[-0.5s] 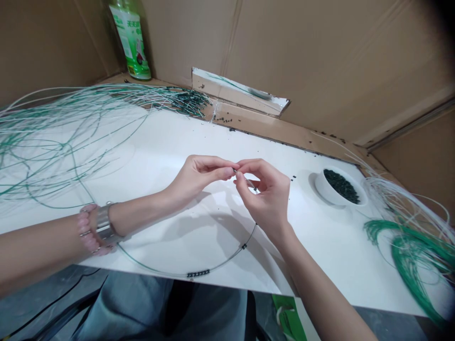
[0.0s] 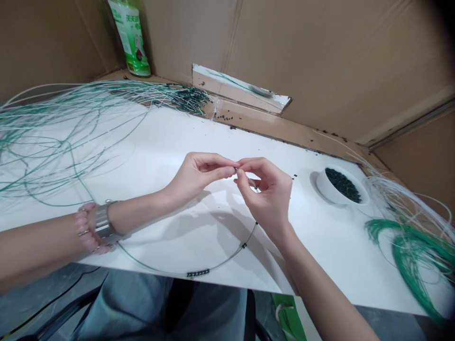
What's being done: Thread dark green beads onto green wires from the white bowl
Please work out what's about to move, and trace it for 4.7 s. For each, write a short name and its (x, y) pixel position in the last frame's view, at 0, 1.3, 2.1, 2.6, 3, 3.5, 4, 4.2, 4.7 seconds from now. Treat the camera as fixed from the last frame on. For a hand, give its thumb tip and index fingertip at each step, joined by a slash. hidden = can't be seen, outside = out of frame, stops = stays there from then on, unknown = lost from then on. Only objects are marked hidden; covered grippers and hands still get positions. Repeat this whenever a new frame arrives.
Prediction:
left hand: (237, 172)/(240, 168) (236, 170)/(233, 170) (238, 165)/(233, 168) (235, 163)/(237, 168) (234, 165)/(233, 169) stops
right hand: (239, 174)/(239, 176) (236, 173)/(238, 178) (234, 170)/(238, 164) (237, 167)/(244, 167) (238, 167)/(240, 163) (231, 170)/(234, 169) (239, 166)/(242, 172) stops

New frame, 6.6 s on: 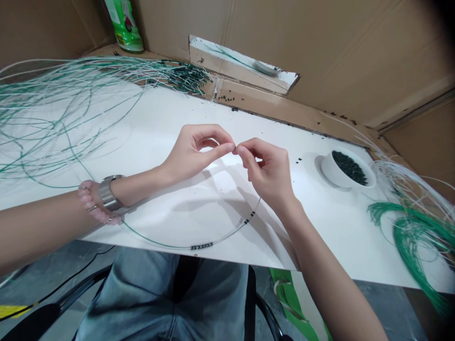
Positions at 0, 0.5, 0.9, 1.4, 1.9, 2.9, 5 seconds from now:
green wire strung with dark beads: (201, 246) (200, 248) (200, 251) (200, 247) (200, 247) (201, 242) (222, 232)
left hand: (237, 146)/(235, 151) (236, 143)/(230, 149) (237, 147)/(233, 152) (238, 142)/(230, 148) (237, 145)/(231, 150) (234, 146)/(231, 153) (283, 133)/(278, 132)
right hand: (238, 147)/(234, 160) (239, 148)/(236, 160) (244, 147)/(243, 157) (245, 150)/(238, 158) (242, 150)/(237, 159) (235, 154)/(236, 156) (278, 126)/(277, 129)

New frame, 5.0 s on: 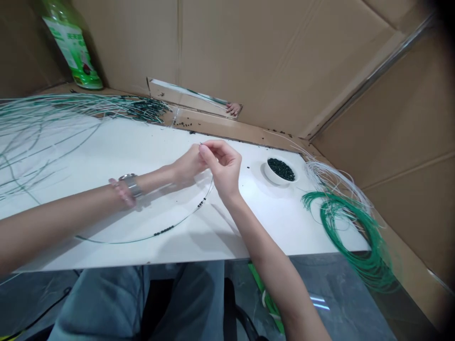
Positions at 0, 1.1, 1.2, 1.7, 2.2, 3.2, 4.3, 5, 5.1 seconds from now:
green wire strung with dark beads: (164, 231) (150, 244) (149, 244) (150, 245) (150, 245) (150, 246) (152, 243) stops
left hand: (218, 150)/(218, 149) (183, 158)/(177, 149) (183, 158)/(177, 149) (184, 159)/(175, 151) (184, 160)/(176, 152) (186, 162)/(184, 160) stops
right hand: (200, 147)/(202, 148) (189, 168)/(191, 170) (189, 168)/(191, 170) (190, 170)/(189, 170) (190, 169)/(189, 170) (187, 163)/(189, 167) (186, 162)/(186, 166) (190, 162)/(186, 166) (190, 162)/(187, 166)

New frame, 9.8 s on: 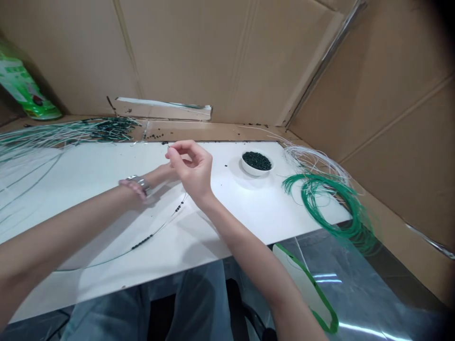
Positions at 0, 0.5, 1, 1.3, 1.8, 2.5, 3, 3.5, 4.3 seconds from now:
green wire strung with dark beads: (142, 242) (147, 235) (141, 237) (137, 239) (132, 245) (119, 227) stops
right hand: (165, 147)/(169, 151) (170, 143)/(171, 146) (164, 158)/(166, 163) (153, 173)/(154, 177) (151, 176)/(150, 179) (160, 157)/(158, 161) (158, 160)/(158, 162) stops

